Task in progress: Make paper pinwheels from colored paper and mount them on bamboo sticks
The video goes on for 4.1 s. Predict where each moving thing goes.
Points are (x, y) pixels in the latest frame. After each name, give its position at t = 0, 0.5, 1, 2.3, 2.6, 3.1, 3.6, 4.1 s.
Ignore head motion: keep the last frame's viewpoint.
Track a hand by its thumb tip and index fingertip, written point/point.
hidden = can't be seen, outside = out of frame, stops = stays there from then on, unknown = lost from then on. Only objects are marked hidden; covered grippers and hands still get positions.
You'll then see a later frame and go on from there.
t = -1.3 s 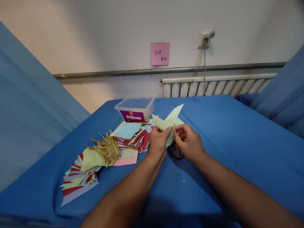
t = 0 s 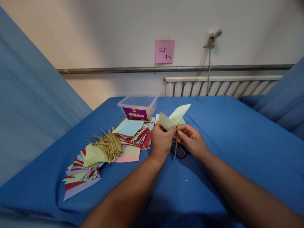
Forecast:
thin bamboo stick: (177, 140) (177, 140) (176, 142) (178, 140) (178, 140) (179, 130) (177, 139) (177, 138)

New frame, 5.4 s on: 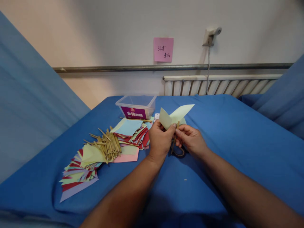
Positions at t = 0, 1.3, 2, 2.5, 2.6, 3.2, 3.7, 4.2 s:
light green paper pinwheel: (174, 118) (174, 118) (176, 118) (175, 119) (175, 118) (174, 119) (177, 125) (180, 129)
thin bamboo stick: (175, 137) (176, 136) (177, 132) (177, 132) (177, 132) (176, 136) (177, 141) (181, 146)
left hand: (177, 124)/(170, 123) (176, 125)/(171, 124) (178, 126)/(172, 123) (179, 127)/(173, 124) (178, 127)/(173, 125) (177, 126)/(171, 124) (179, 126)/(177, 122) (184, 132)/(179, 125)
right hand: (176, 130)/(175, 135) (174, 129)/(175, 135) (176, 128)/(176, 134) (176, 129)/(175, 134) (176, 130)/(175, 134) (174, 131)/(173, 135) (186, 120)/(184, 123) (180, 128)/(179, 127)

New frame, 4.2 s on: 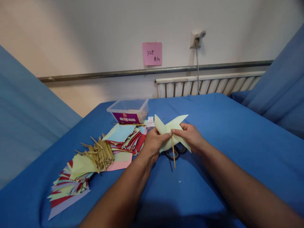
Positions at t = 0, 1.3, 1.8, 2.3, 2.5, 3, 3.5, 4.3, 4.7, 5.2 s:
light green paper pinwheel: (171, 132) (171, 132) (171, 132) (170, 133) (166, 129) (155, 122) (156, 121) (162, 113) (156, 122) (162, 126)
thin bamboo stick: (173, 149) (173, 150) (174, 150) (173, 151) (170, 145) (162, 130) (165, 127) (169, 130) (166, 138) (167, 147)
left hand: (175, 135)/(171, 128) (174, 133)/(171, 128) (174, 135)/(170, 127) (173, 134)/(170, 127) (170, 131)/(166, 126) (157, 123)/(154, 122) (158, 123)/(156, 121) (153, 119)/(151, 118) (156, 120)/(155, 119) (164, 126)/(163, 125)
right hand: (171, 131)/(171, 130) (170, 130)/(171, 130) (171, 131)/(171, 130) (171, 131)/(170, 129) (174, 124)/(169, 129) (165, 135)/(169, 138) (167, 130)/(173, 134) (169, 129)/(170, 134) (164, 135)/(165, 141) (164, 135)/(167, 132)

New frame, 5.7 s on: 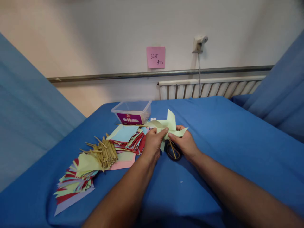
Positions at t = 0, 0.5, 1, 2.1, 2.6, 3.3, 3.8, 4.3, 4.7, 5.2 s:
light green paper pinwheel: (168, 128) (167, 130) (172, 133) (172, 132) (173, 132) (174, 132) (174, 136) (175, 138) (178, 142) (179, 142)
thin bamboo stick: (172, 148) (169, 148) (170, 153) (166, 151) (169, 150) (167, 150) (165, 151) (166, 155) stops
left hand: (170, 128)/(168, 128) (169, 128)/(168, 126) (175, 133)/(175, 132) (174, 133)/(172, 132) (172, 129)/(173, 130) (175, 132)/(174, 131) (176, 135)/(174, 133) (178, 137)/(177, 135) (180, 141)/(179, 139) (182, 143)/(181, 140)
right hand: (168, 134)/(173, 129) (180, 124)/(178, 127) (177, 128)/(176, 130) (174, 132)/(171, 129) (174, 132)/(172, 129) (173, 132)/(172, 129) (176, 127)/(176, 124) (177, 126)/(175, 128) (177, 126)/(172, 132) (177, 130)/(176, 135)

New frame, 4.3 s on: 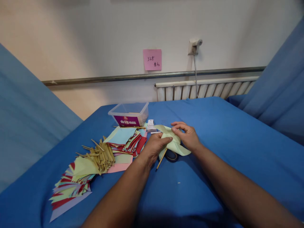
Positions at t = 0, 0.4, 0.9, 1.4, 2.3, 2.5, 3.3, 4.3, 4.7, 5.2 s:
light green paper pinwheel: (172, 140) (174, 144) (175, 144) (171, 136) (159, 127) (158, 126) (156, 127) (170, 115) (164, 109) hidden
thin bamboo stick: (162, 156) (162, 158) (162, 159) (164, 152) (163, 143) (164, 142) (165, 142) (172, 127) (165, 117) hidden
left hand: (175, 139)/(174, 137) (176, 143)/(176, 140) (178, 144)/(178, 142) (172, 136)/(171, 133) (158, 126)/(157, 126) (154, 124)/(157, 123) (159, 127)/(157, 126) (156, 125)/(156, 127) (160, 131)/(159, 129) (162, 133)/(161, 132)
right hand: (173, 128)/(172, 130) (173, 127)/(169, 133) (173, 132)/(173, 137) (186, 118)/(179, 123) (161, 147)/(165, 146) (162, 145)/(165, 145) (163, 145)/(167, 144) (170, 130)/(175, 136) (165, 120)/(166, 124) unknown

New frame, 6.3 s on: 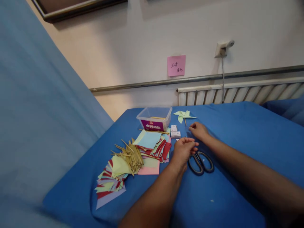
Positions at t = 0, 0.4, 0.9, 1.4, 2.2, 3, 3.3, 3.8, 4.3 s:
left hand: (195, 143)/(194, 141) (196, 145)/(195, 142) (166, 127)/(165, 125) (150, 126)/(148, 125) (154, 127)/(153, 125) (160, 149)/(162, 151) (159, 149)/(160, 152) stops
right hand: (190, 128)/(190, 128) (197, 145)/(196, 141) (189, 155)/(185, 154) (173, 157)/(171, 158) (170, 158)/(170, 157) (170, 154)/(169, 159) (163, 151)/(166, 158) (166, 149)/(167, 156) (163, 148)/(166, 155)

